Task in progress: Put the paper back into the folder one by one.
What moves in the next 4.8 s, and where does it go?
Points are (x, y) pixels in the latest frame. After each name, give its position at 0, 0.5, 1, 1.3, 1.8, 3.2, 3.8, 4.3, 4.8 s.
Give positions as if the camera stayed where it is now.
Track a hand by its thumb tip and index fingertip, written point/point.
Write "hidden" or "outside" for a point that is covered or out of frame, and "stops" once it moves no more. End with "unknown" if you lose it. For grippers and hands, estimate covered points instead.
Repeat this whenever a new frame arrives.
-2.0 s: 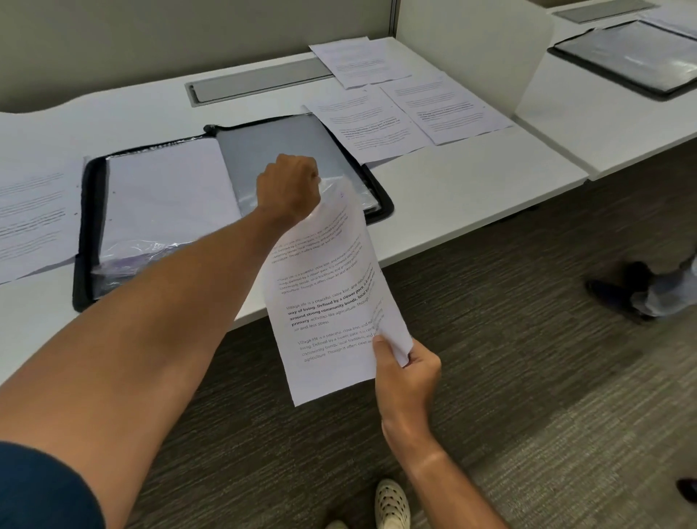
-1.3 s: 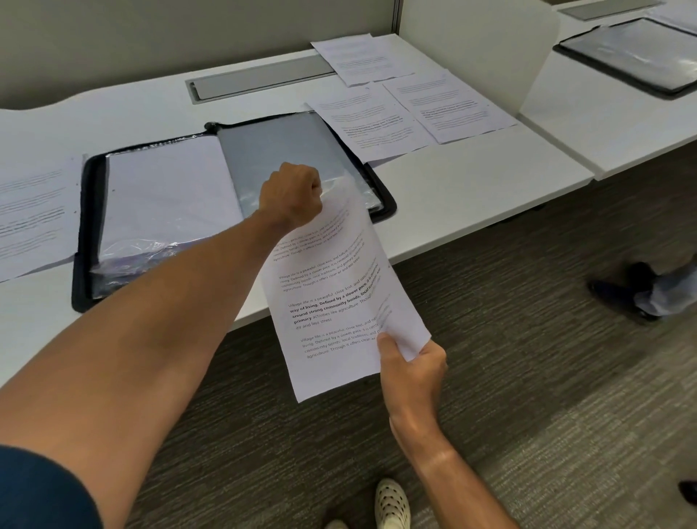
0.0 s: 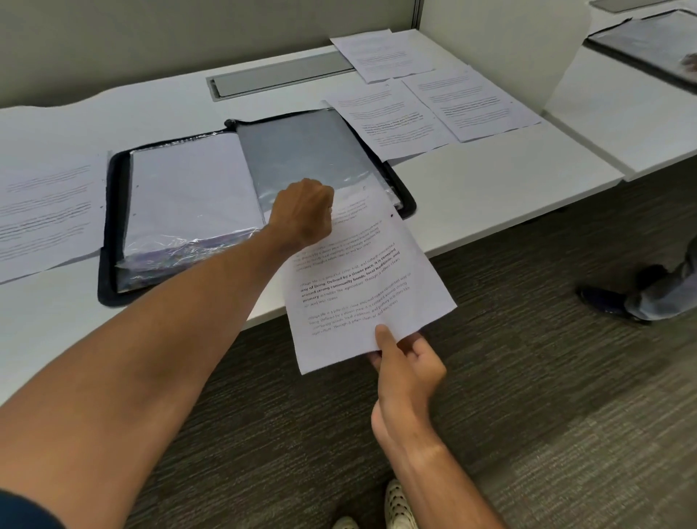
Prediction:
printed paper sheet: (357, 273) (344, 240) (328, 193) (309, 167) (300, 162) (199, 199) (185, 199) stops
clear plastic sleeve: (307, 161) (311, 163) (322, 177) (316, 173) (314, 175) (201, 213) (184, 210) stops
left hand: (315, 208)/(315, 214) (314, 203)/(315, 214) (315, 202)/(316, 210) (319, 200)/(318, 207) (317, 196)/(316, 203) (108, 206)/(87, 195) (260, 115)/(203, 62) (311, 65)/(272, 18) (352, 65)/(325, 33)
right hand: (379, 328)/(388, 317) (371, 296)/(378, 293) (346, 242)/(354, 237) (328, 208)/(334, 205) (319, 188)/(321, 189) (235, 173)/(246, 126) (277, 106)/(299, 46) (329, 56)/(360, 7) (379, 53)/(408, 20)

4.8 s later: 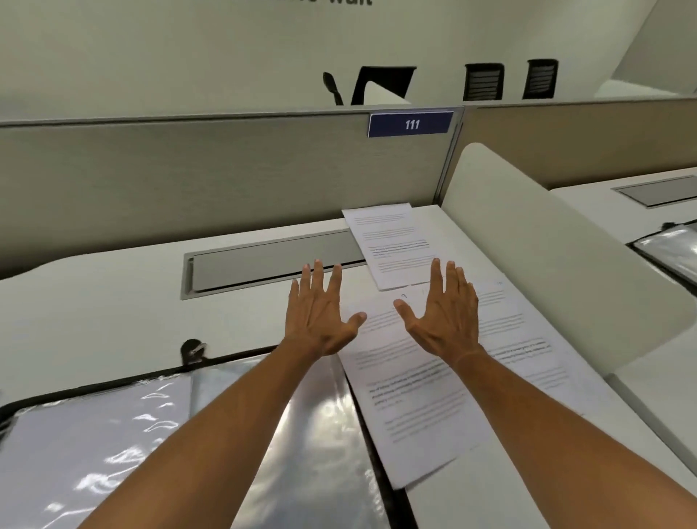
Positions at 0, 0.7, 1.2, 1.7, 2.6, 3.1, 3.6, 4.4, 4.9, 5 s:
printed paper sheet: (394, 244) (396, 244) (389, 234) (346, 269) (292, 510) outside outside outside outside outside
clear plastic sleeve: (305, 447) (305, 447) (305, 447) (305, 447) (305, 447) (305, 447) (273, 441) (284, 419) (285, 424) (283, 426)
left hand: (363, 308)/(333, 260) (378, 262)/(363, 254) (353, 255)/(355, 256) (292, 313)/(289, 316) outside outside outside outside outside outside
right hand: (401, 299)/(440, 258) (448, 257)/(457, 249) (445, 255)/(445, 257) (409, 310)/(412, 316) outside outside outside outside outside outside

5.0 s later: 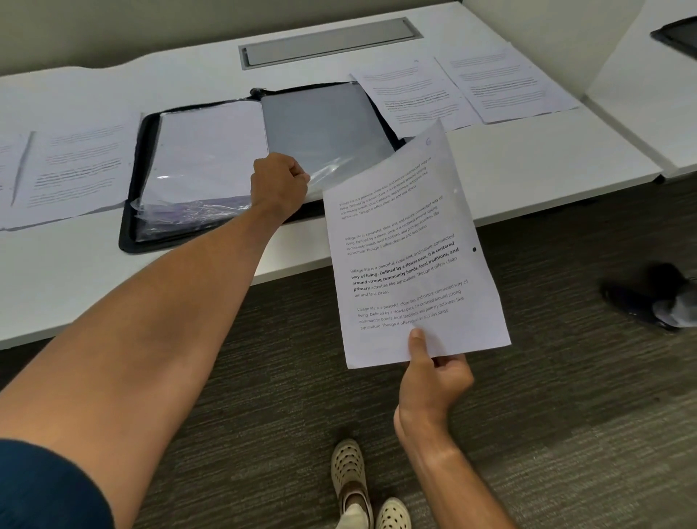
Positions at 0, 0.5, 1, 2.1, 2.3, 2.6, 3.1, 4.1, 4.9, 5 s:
printed paper sheet: (409, 253) (416, 264) (418, 251) (345, 265) (346, 259) (352, 248) (358, 242) (323, 135) stops
clear plastic sleeve: (325, 136) (325, 136) (327, 137) (330, 134) (329, 134) (329, 136) (331, 139) (333, 149) stops
left hand: (300, 176)/(301, 180) (303, 179)/(300, 183) (304, 179)/(301, 187) (331, 148)/(330, 151) (343, 141)/(338, 144) (353, 152)/(348, 153) (325, 181)/(320, 185) (323, 174)/(320, 181) (322, 176)/(319, 177) (319, 174)/(318, 173)
right hand: (415, 330)/(437, 316) (426, 337)/(448, 320) (418, 329)/(443, 314) (372, 309)/(372, 296) (376, 301)/(373, 288) (373, 281)/(381, 262) (373, 289)/(377, 290) (338, 165)/(345, 164) (364, 145)/(376, 148) (363, 137)/(364, 135)

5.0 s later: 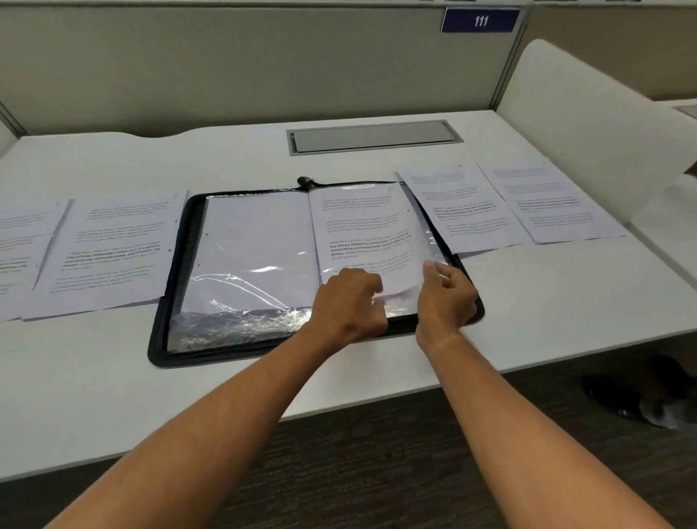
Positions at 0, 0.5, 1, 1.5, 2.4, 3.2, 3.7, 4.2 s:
printed paper sheet: (368, 237) (307, 176) (252, 249) stops
printed paper sheet: (22, 253) (22, 253) (22, 253) (22, 253) (22, 253) outside outside outside
clear plastic sleeve: (375, 245) (308, 185) (250, 261) stops
left hand: (381, 299)/(377, 294) (306, 188)/(282, 195) (177, 261)/(160, 247) (235, 262)/(175, 217) outside outside outside outside
right hand: (428, 263)/(430, 262) (287, 238)/(282, 227) (293, 258)/(304, 213) (254, 244)/(276, 188) (3, 266)/(44, 210) (20, 253)/(46, 227) (21, 230)/(55, 223) (60, 220)/(50, 223)

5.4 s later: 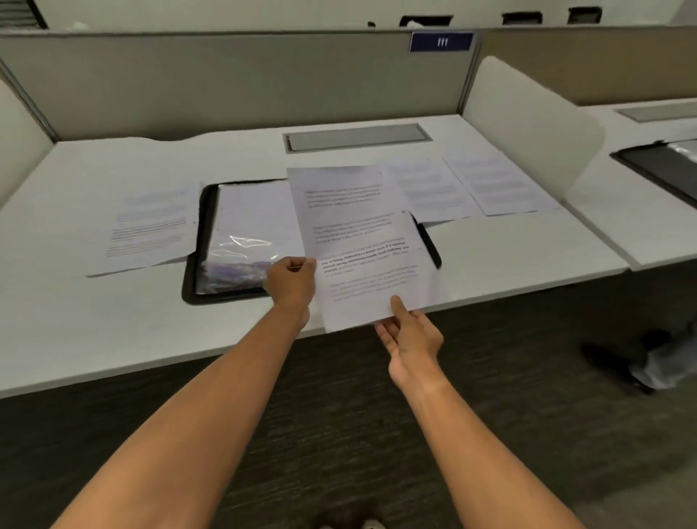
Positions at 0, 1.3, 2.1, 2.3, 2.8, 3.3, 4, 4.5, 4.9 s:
printed paper sheet: (359, 244) (458, 318) (466, 320) (455, 318) (450, 324) (456, 323) (385, 330) (388, 336) (399, 327)
left hand: (310, 259)/(310, 261) (357, 264)/(354, 263) (361, 249)/(355, 251) (362, 251)/(358, 253) (358, 258)/(358, 259) (353, 256)/(356, 255) (353, 251)/(353, 258) (363, 245)/(364, 245) (379, 234)/(378, 237)
right hand: (390, 302)/(394, 303) (470, 388)/(480, 377) (478, 395)/(493, 384) (468, 390)/(481, 379) (461, 401)/(474, 391) (469, 401)/(483, 390) (399, 395)/(412, 381) (406, 392)/(413, 378) (417, 368)/(424, 364)

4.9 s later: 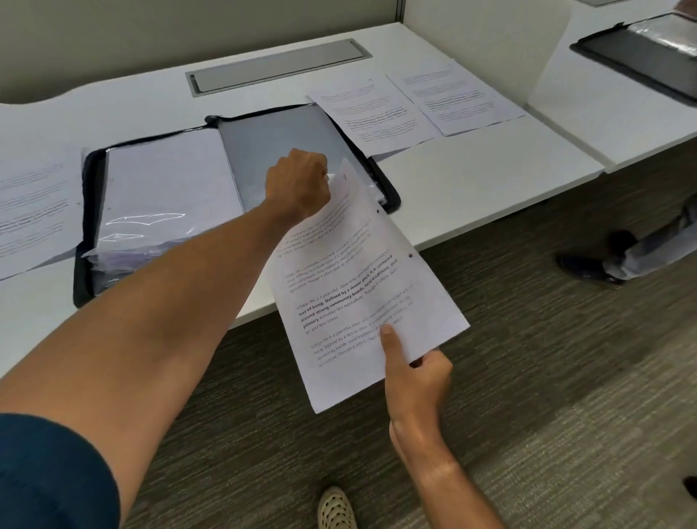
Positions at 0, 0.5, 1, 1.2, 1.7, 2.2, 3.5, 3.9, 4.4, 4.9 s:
printed paper sheet: (357, 286) (335, 284) (335, 273) (342, 266) (335, 250) (331, 248) (273, 149) (261, 143) (270, 149) (183, 85)
clear plastic sleeve: (292, 158) (291, 154) (288, 154) (292, 153) (288, 155) (287, 156) (282, 158) (273, 155) (279, 159) (186, 96)
left hand: (317, 174)/(317, 179) (322, 169)/(320, 174) (334, 161)/(326, 167) (330, 178)/(324, 176) (320, 190)/(319, 195) (288, 213)/(285, 215) (292, 208)/(287, 208) (290, 206)/(287, 207) (288, 206)/(288, 204) (180, 81)/(188, 123)
right hand: (385, 331)/(393, 323) (377, 322)/(380, 318) (377, 299)/(379, 301) (377, 294)/(389, 284) (361, 278)/(376, 263) (358, 305)/(364, 303) (299, 199)/(301, 195) (296, 190)/(296, 186) (356, 174)/(362, 175) (190, 135)/(188, 130)

